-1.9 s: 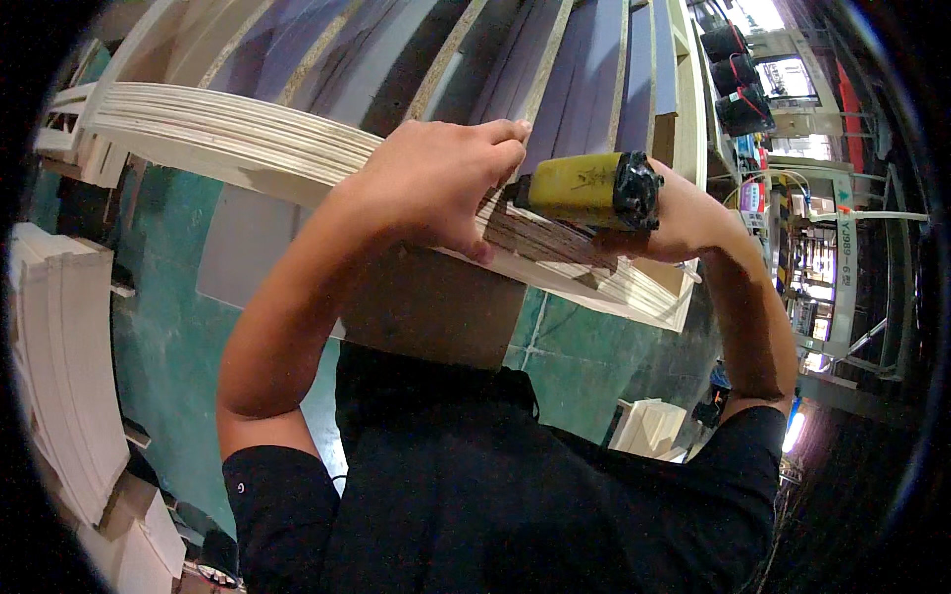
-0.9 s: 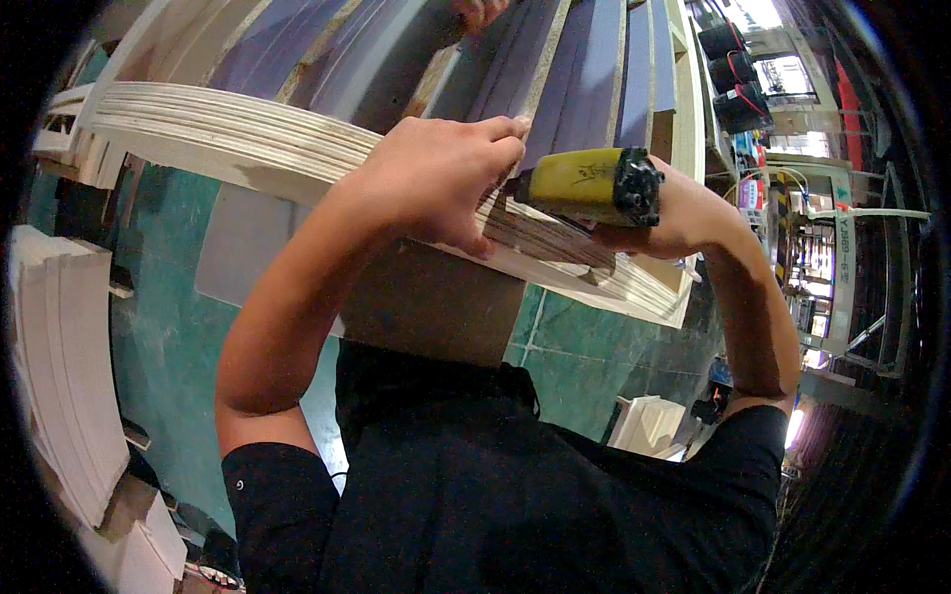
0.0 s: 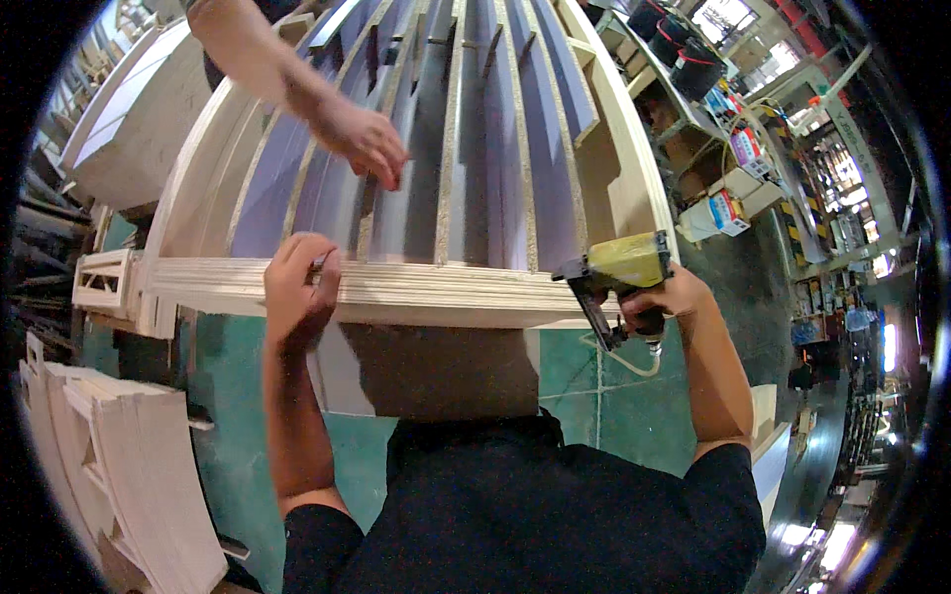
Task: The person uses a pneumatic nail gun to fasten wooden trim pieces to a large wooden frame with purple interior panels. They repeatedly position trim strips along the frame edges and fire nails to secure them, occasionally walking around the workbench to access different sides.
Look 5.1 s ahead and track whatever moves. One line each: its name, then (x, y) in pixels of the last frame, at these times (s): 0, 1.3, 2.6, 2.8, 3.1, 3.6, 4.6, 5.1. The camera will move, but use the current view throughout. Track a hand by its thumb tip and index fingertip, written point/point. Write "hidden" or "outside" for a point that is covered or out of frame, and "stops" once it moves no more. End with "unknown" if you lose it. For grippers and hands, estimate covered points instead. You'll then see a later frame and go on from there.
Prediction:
yellow and black pneumatic nail gun: (617, 276) (609, 287) (418, 221) (398, 224) (395, 224) (401, 225) stops
left hand: (331, 258)/(329, 247) (413, 265)/(374, 278) (371, 303)/(378, 231) stops
right hand: (625, 310)/(614, 278) (617, 318)/(605, 291) (449, 262)/(418, 239) (423, 267)/(397, 243) (421, 267)/(391, 242) (422, 268)/(402, 246) (427, 274)/(401, 248) (430, 268)/(407, 248)

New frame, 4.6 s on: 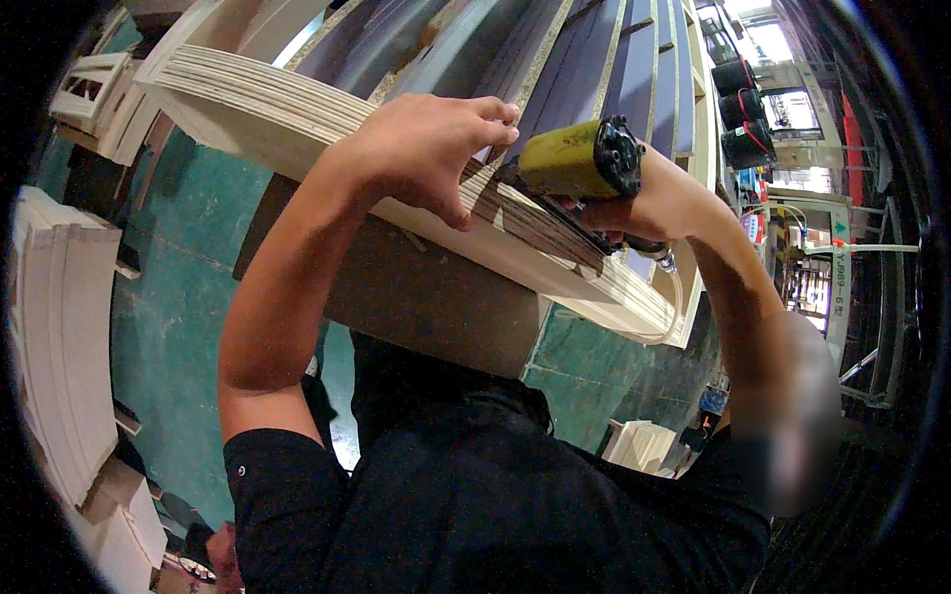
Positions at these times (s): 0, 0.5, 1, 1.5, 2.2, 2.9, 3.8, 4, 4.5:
yellow and black pneumatic nail gun: (575, 165) (572, 159) (570, 160) (667, 274) (656, 298) (487, 68) (464, 75) stops
left hand: (452, 205)/(516, 135) (453, 210)/(514, 136) (448, 212)/(505, 134) (445, 205)/(508, 125) (396, 188)/(475, 91) (347, 164)/(407, 81) stops
right hand: (581, 222)/(550, 175) (583, 217)/(553, 178) (584, 223)/(547, 172) (663, 314)/(657, 270) (649, 335)/(648, 295) (500, 135)/(470, 92) (477, 137)/(453, 100) (476, 142)/(444, 89) (477, 142)/(454, 101)

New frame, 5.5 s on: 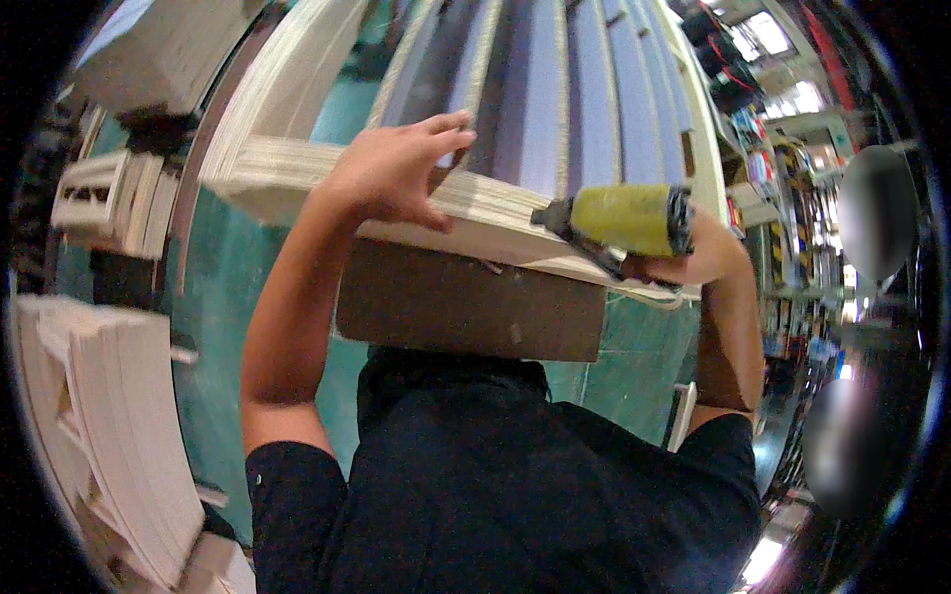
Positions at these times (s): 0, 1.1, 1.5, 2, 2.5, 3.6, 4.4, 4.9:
yellow and black pneumatic nail gun: (621, 223) (564, 358) (550, 334) (546, 333) (551, 333) (545, 332) (569, 340) (570, 340)
left hand: (434, 220)/(462, 136) (524, 215)/(510, 187) (534, 179)/(515, 166) stops
right hand: (640, 276)/(615, 213) (561, 377)/(561, 357) (552, 356)/(547, 336) (548, 355)/(543, 334) (550, 356)/(546, 333) (549, 353)/(545, 331) (570, 363)/(564, 336) (571, 362)/(564, 335)

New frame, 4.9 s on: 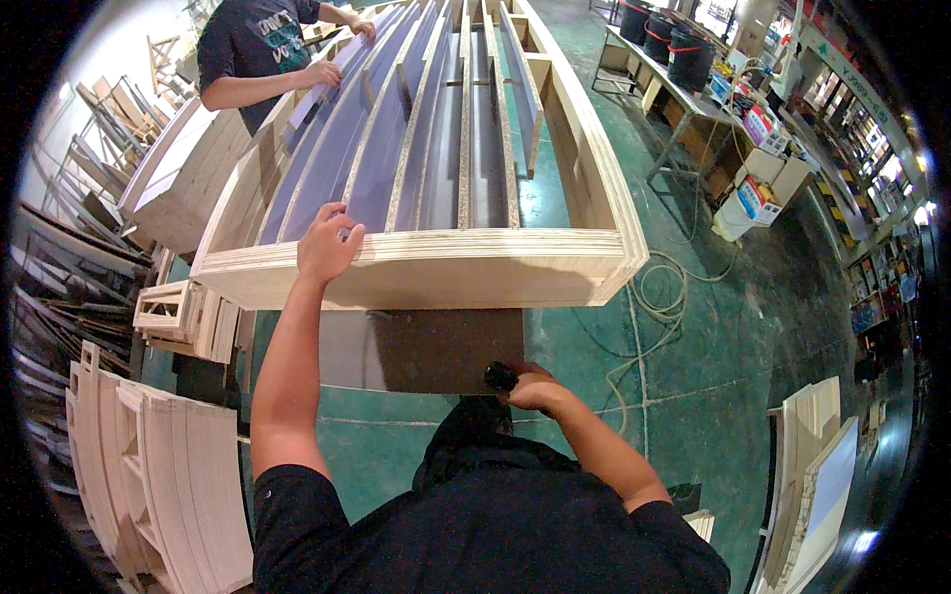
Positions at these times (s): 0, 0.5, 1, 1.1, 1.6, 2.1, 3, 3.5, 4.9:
yellow and black pneumatic nail gun: (501, 377) (502, 377) (499, 379) (501, 378) (500, 379) (507, 382) (409, 343) (262, 221) (251, 221)
left hand: (358, 229)/(350, 228) (358, 228)/(349, 230) (359, 228)/(349, 231) (358, 229)/(348, 231) (359, 228)/(350, 230) (362, 228)/(356, 229) (250, 290)/(247, 230) (249, 284)/(260, 239) (250, 284)/(262, 234)
right hand: (500, 399)/(500, 374) (502, 399)/(500, 378) (499, 399)/(498, 375) (499, 397)/(498, 373) (502, 400)/(499, 378) (506, 398)/(507, 378) (410, 374)/(410, 347) (262, 246)/(263, 222) (248, 242)/(257, 229)

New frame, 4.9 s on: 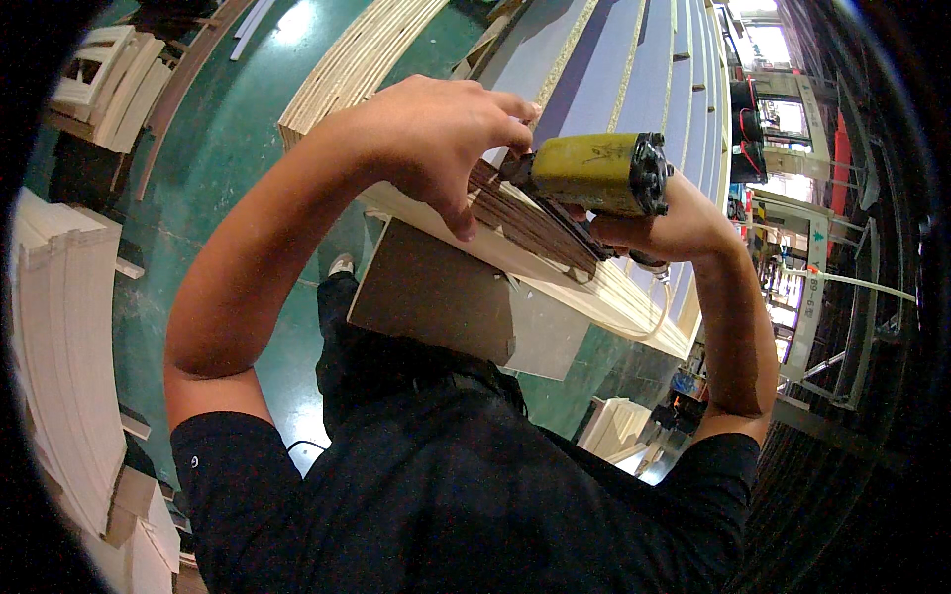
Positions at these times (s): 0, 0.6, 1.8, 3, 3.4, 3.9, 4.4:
yellow and black pneumatic nail gun: (591, 177) (592, 186) (560, 416) (635, 296) (655, 253) (674, 183) (685, 124)
left hand: (449, 221)/(525, 150) (446, 221)/(508, 150) (668, 288)/(675, 280) (660, 299)/(653, 293) (685, 217)/(678, 213) (694, 153)/(688, 149) (729, 66)/(728, 60)
right hand: (587, 234)/(569, 180) (598, 251)/(575, 191) (555, 427)/(554, 418) (631, 301)/(631, 300) (653, 260)/(651, 260) (666, 209)/(662, 210) (681, 121)/(682, 123)

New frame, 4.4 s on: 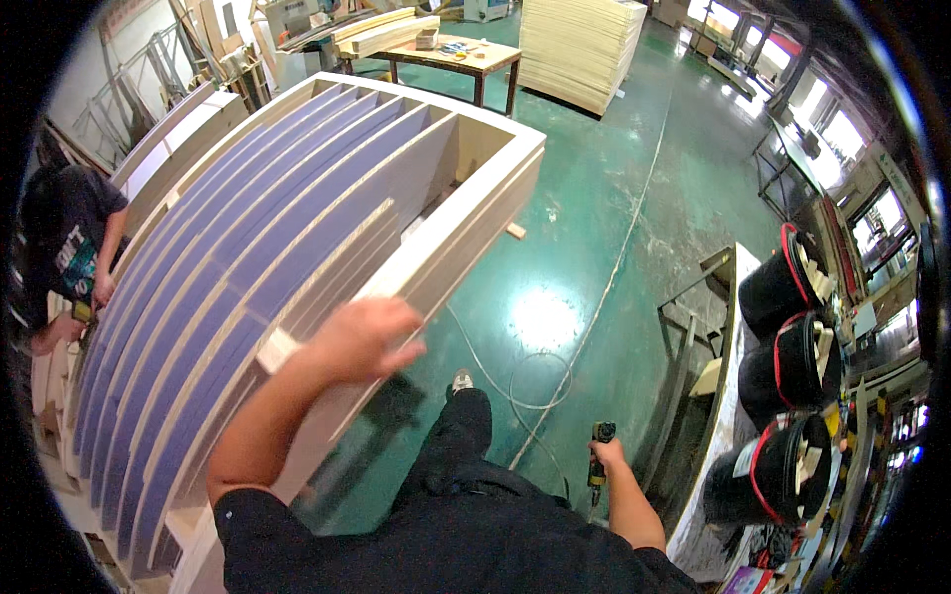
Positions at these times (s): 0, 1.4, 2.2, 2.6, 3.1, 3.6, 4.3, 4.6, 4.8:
yellow and black pneumatic nail gun: (600, 445) (556, 121) (467, 90) (463, 92) (464, 93) (466, 92) (564, 138) (583, 211) (570, 243)
left hand: (416, 352)/(411, 331) (417, 158)/(415, 142) (425, 142)/(435, 134) (427, 144)/(447, 123) (429, 146)/(445, 127) (428, 147)/(446, 126) (434, 148)/(456, 127) (422, 144)/(429, 141) (367, 215)/(371, 209)
right hand: (588, 444)/(593, 444) (549, 133)/(548, 127) (466, 101)/(465, 102) (463, 104)/(463, 104) (466, 106)/(465, 106) (468, 106)/(464, 106) (560, 152)/(559, 146) (581, 229)/(581, 218) (571, 263)/(568, 252)

